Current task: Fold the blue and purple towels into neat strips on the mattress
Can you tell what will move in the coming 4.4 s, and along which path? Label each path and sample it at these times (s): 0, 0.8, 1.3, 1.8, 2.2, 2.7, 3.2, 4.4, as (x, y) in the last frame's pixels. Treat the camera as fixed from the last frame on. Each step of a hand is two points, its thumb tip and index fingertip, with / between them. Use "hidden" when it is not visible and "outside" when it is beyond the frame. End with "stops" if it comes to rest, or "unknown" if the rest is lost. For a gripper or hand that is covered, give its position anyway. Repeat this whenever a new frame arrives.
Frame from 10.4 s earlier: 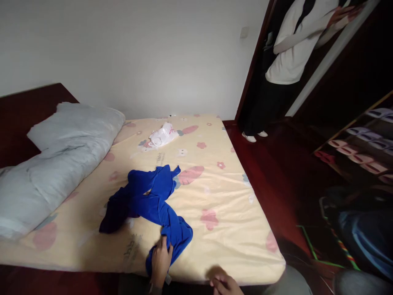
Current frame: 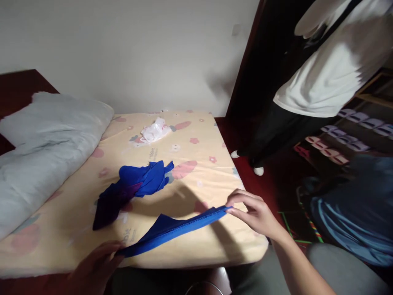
blue towel: (175, 229) (198, 215) (199, 211) (198, 213) (199, 211) stops
left hand: (121, 252)/(116, 249) (181, 179)/(178, 181) (179, 223)/(180, 216) (170, 239)/(176, 234) (172, 239)/(173, 233) (174, 230)/(174, 230) (174, 227)/(173, 228) (180, 237)/(178, 221)
right hand: (229, 211)/(227, 207) (217, 181)/(216, 182) (220, 217)/(214, 214) (228, 245)/(220, 236) (233, 238)/(227, 234) (227, 228)/(226, 233) (227, 228)/(228, 229) (218, 236)/(221, 220)

